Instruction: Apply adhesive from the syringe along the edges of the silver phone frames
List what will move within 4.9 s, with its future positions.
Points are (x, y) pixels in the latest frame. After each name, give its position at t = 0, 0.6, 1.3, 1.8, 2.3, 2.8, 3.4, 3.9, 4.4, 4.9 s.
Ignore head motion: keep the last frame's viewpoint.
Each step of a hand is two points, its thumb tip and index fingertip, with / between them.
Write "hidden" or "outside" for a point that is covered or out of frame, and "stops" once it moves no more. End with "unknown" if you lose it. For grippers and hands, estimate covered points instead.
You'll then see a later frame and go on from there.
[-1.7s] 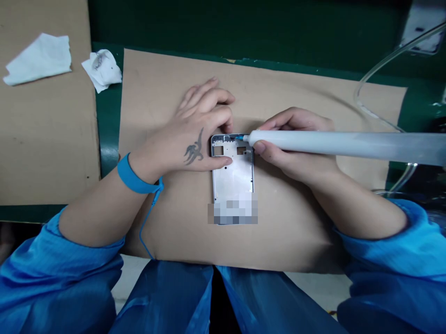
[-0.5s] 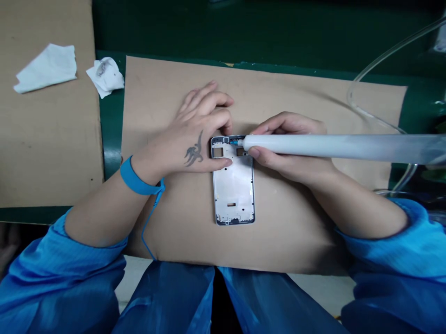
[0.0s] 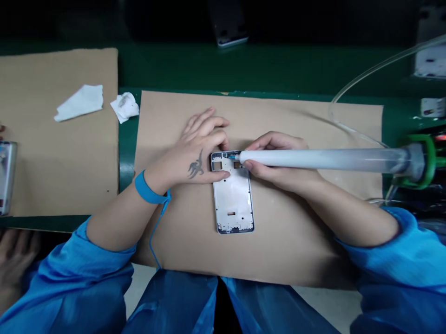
white adhesive syringe with green cap: (331, 160) (329, 157) (377, 103) (404, 71) (265, 53) (314, 103) (266, 162) (351, 165) (345, 170) (328, 167)
silver phone frame: (232, 192) (232, 192) (232, 192) (364, 59) outside outside outside outside outside hidden
silver phone frame: (228, 22) (228, 22) (228, 22) (228, 22) outside (286, 73) (231, 167) (217, 196) (230, 195) (230, 195)
left hand: (231, 180)/(223, 155) (230, 179)/(222, 155) (234, 168)/(228, 127) (222, 178)/(221, 118) (221, 177)/(224, 129) (221, 157)/(215, 123) (229, 189)/(227, 123) (230, 190)/(221, 147) (234, 186)/(224, 157) (239, 182)/(226, 155)

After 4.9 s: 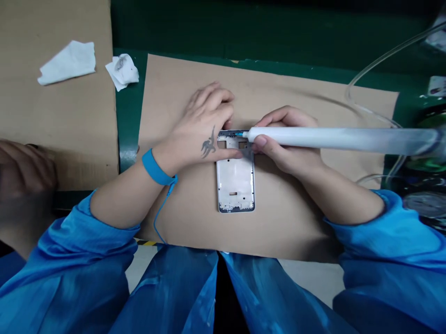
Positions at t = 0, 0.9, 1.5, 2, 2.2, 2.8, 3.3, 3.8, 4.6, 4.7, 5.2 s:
white adhesive syringe with green cap: (341, 138) (331, 140) (332, 139) (334, 137) (334, 137) (341, 134) (339, 135) (337, 135) (341, 134) (342, 134) (365, 146)
left hand: (243, 161)/(230, 133) (241, 161)/(235, 133) (241, 161)/(234, 134) (238, 162)/(232, 136) (238, 161)/(232, 136) (238, 162)/(225, 134) (239, 162)/(225, 135) (238, 162)/(225, 135) (241, 162)/(227, 136) (241, 162)/(227, 135) (233, 135)/(222, 111)
right hand: (251, 140)/(255, 129) (244, 138)/(251, 130) (244, 140)/(251, 131) (243, 140)/(252, 133) (242, 139)/(253, 132) (243, 138)/(257, 133) (243, 137)/(256, 133) (244, 136)/(257, 131) (243, 135)/(257, 131) (243, 135)/(258, 130) (272, 141)/(266, 122)

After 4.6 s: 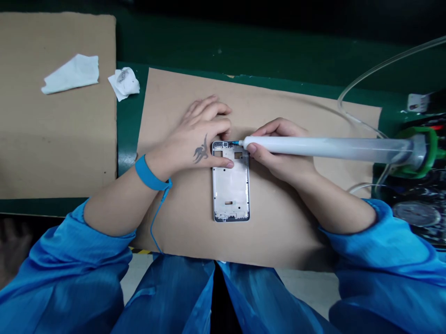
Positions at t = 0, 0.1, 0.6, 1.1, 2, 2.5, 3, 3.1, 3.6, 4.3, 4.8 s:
white adhesive syringe with green cap: (331, 148) (332, 148) (353, 161) (314, 97) (197, 30) (205, 33) (204, 42) (204, 40) (219, 48) (260, 157) (287, 164)
silver phone frame: (231, 181) (231, 181) (231, 181) (274, 75) (348, 48) stops
silver phone frame: outside outside outside outside outside outside outside outside outside (276, 204) (219, 193)
left hand: (238, 171)/(224, 145) (238, 171)/(225, 145) (230, 146)/(220, 122) (215, 149)/(202, 92) (218, 154)/(222, 126) (236, 174)/(230, 128) (238, 177)/(230, 128) (239, 180)/(232, 128) (232, 173)/(217, 118) (185, 113)/(181, 94) (224, 156)/(220, 129)
right hand: (239, 145)/(253, 141) (240, 145)/(254, 140) (267, 153)/(261, 134) (282, 82)/(303, 58) (180, 39)/outside (191, 41)/outside (192, 43)/outside (188, 44)/outside (207, 52)/outside (241, 172)/(247, 127) (254, 156)/(258, 113)

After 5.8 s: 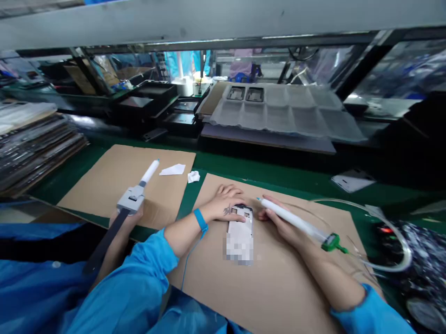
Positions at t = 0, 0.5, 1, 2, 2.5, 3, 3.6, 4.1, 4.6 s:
white adhesive syringe with green cap: (296, 221) (310, 219) (312, 217) (299, 215) (300, 216) (300, 215) stops
silver phone frame: (240, 232) (243, 229) (248, 226) (248, 226) (248, 226) (248, 226) (253, 227) (250, 229) (250, 229)
right hand: (265, 207)/(262, 196) (277, 205)/(267, 199) (265, 211)/(266, 209) (251, 206)/(258, 204) (250, 207)/(257, 204) (250, 208)/(257, 207) (249, 204)/(255, 203) (251, 206)/(257, 205) (250, 206)/(259, 206)

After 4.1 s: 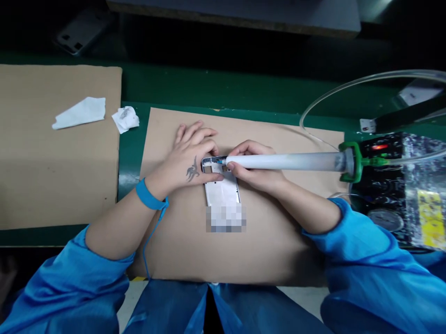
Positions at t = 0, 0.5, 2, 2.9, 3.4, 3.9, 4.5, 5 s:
white adhesive syringe with green cap: (289, 162) (295, 161) (299, 162) (303, 161) (304, 160) (255, 137) (221, 122) (216, 104)
silver phone frame: (222, 193) (222, 193) (222, 193) (222, 193) (222, 193) (267, 139) (302, 96) (302, 96)
silver phone frame: (82, 31) (82, 31) (82, 31) (82, 31) (82, 31) (82, 31) (82, 31) (183, 78)
left hand: (222, 181)/(213, 159) (222, 181)/(213, 160) (224, 182)/(217, 161) (225, 183)/(216, 161) (228, 182)/(218, 160) (204, 153)/(195, 124) (208, 188)/(204, 142) (209, 189)/(204, 153)
right hand: (223, 164)/(230, 159) (221, 165)/(233, 160) (223, 161)/(235, 157) (224, 160)/(235, 157) (231, 160)/(240, 156) unknown

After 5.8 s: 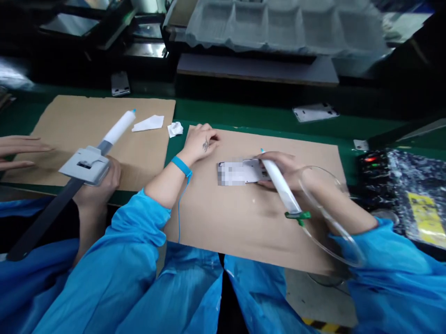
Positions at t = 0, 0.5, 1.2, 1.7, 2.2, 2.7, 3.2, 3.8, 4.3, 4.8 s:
white adhesive syringe with green cap: (281, 186) (267, 173) (295, 155) (290, 157) (286, 158) (287, 158) (289, 157) (288, 156) (290, 155) (292, 156)
left hand: (219, 143)/(220, 139) (223, 159)/(226, 136) (240, 173)/(234, 154) stops
right hand: (262, 176)/(261, 156) (250, 168)/(250, 147) (254, 153)/(253, 152) (241, 158)/(248, 154) (241, 158)/(246, 153) (241, 159)/(246, 154) (241, 159)/(247, 156) stops

